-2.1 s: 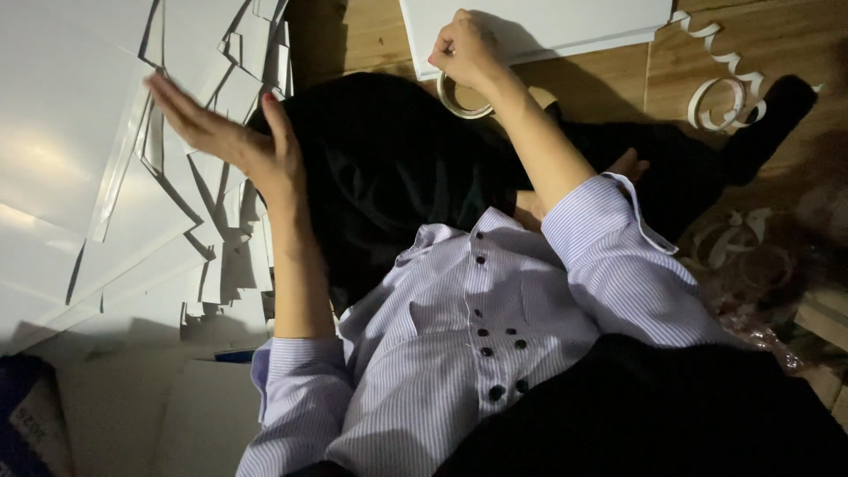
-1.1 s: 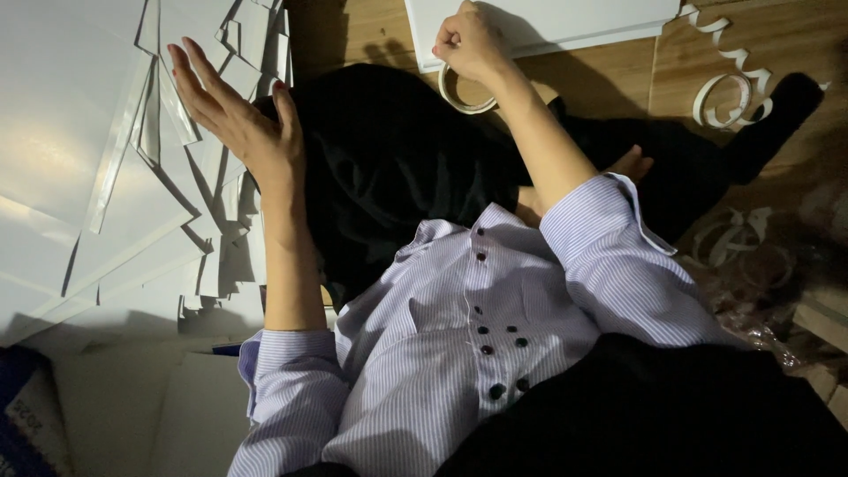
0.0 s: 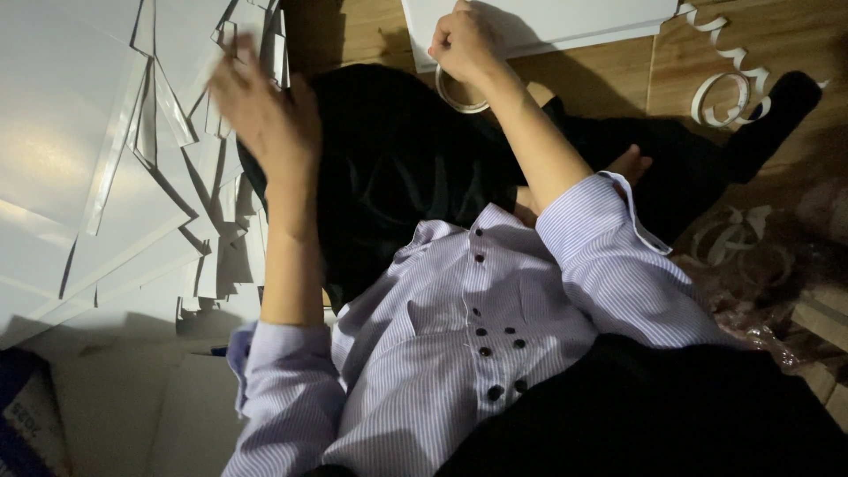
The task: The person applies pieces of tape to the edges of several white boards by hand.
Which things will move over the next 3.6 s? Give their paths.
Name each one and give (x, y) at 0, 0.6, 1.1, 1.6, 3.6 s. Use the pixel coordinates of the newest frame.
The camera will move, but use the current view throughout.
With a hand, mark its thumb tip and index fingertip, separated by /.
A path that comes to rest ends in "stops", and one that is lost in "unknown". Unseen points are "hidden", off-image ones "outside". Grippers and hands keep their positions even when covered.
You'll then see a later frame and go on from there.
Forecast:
roll of white tape: (464, 86) (455, 84) (482, 91) (605, 69) (589, 73)
left hand: (293, 74)/(254, 35) (424, 48)/(407, 63) (417, 62)/(405, 55) (411, 74)/(402, 67) (402, 70)/(389, 59)
right hand: (435, 44)/(438, 55) (442, 44)/(446, 53) (459, 49)/(469, 13) (573, 43)/(574, 45) (568, 43)/(591, 31)

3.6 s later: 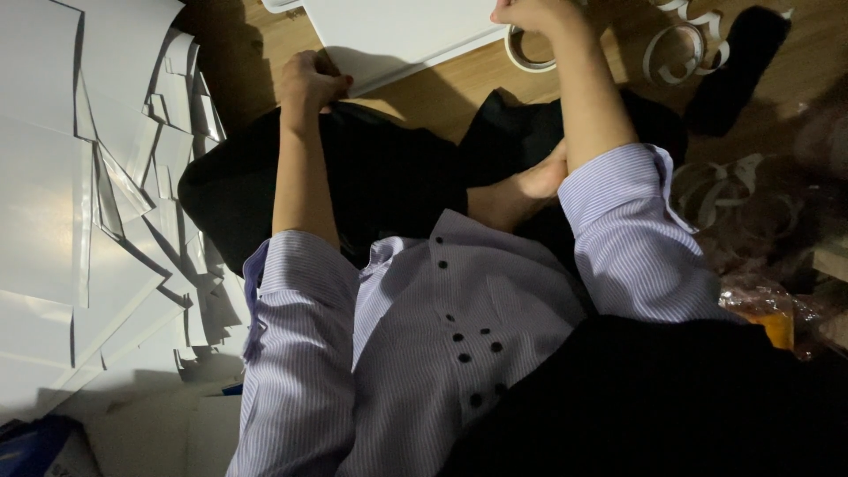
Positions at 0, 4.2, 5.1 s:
white board: (404, 32) (404, 32) outside
left hand: (349, 83)/(335, 74) (522, 69)/(541, 37) outside

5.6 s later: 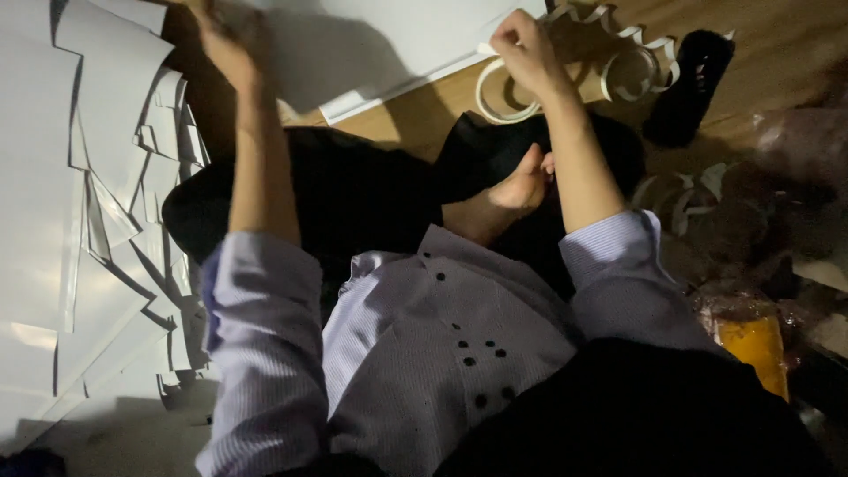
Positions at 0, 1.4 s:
roll of white tape: (509, 91) (406, 117)
white board: (371, 40) (389, 81)
left hand: (260, 17)/outside (361, 172)/(354, 130)
right hand: (497, 41)/(497, 41) (366, 95)/(381, 96)

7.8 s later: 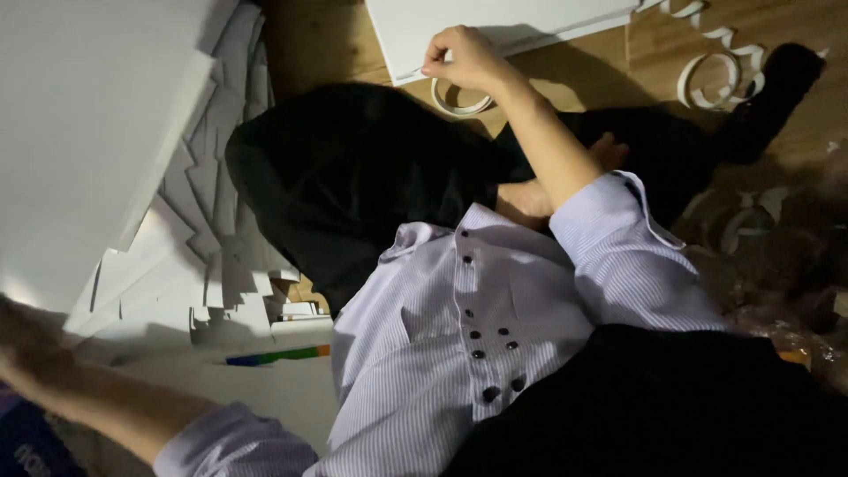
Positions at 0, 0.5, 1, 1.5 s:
roll of white tape: (461, 90) (446, 103) (452, 107) (453, 106)
white board: (86, 119) (98, 153) stops
left hand: outside/(1, 309) (69, 288)/(9, 357) (346, 128)/(349, 130) (399, 95)/(386, 105)
right hand: (423, 68)/(430, 72) (406, 77)/(413, 82) (412, 81)/(417, 82) (427, 76)/(423, 87)

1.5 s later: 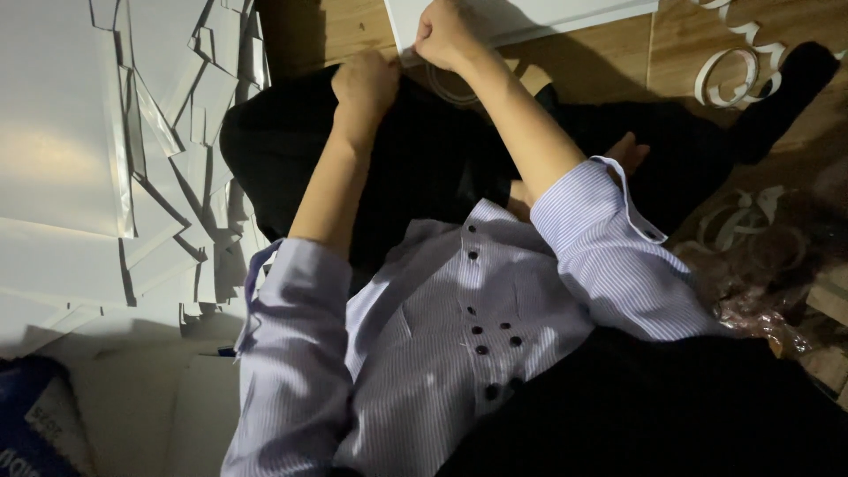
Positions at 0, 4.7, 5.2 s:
left hand: (395, 62)/(379, 72) (478, 69)/(459, 15) (577, 61)/(625, 20)

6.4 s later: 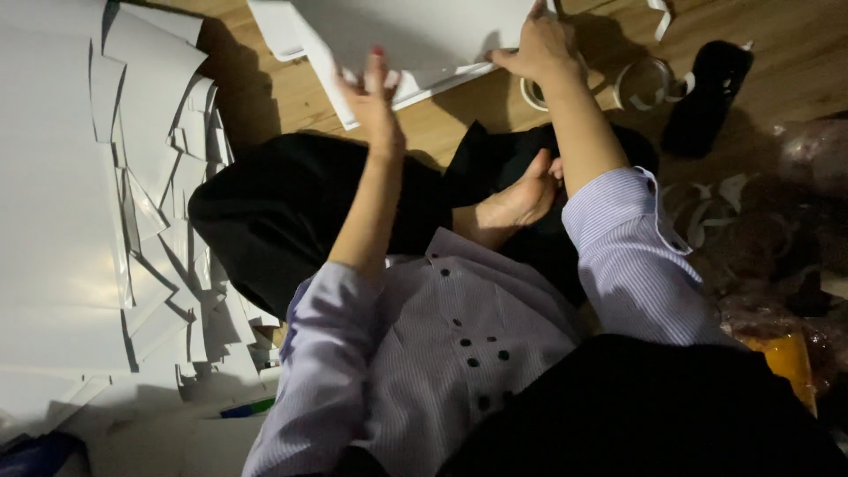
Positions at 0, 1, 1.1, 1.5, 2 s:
roll of white tape: (547, 86) (519, 83) (488, 90) (415, 104) (412, 107)
white board: (411, 33) (358, 58) (364, 63) stops
left hand: (379, 57)/(361, 59) (309, 69)/(263, 60) (290, 51)/(252, 40) (361, 139)/(359, 90) (368, 136)/(367, 99)
right hand: (490, 53)/outside (499, 54)/(500, 57) (467, 70)/(466, 69) (381, 81)/(384, 82) (385, 79)/(394, 77)

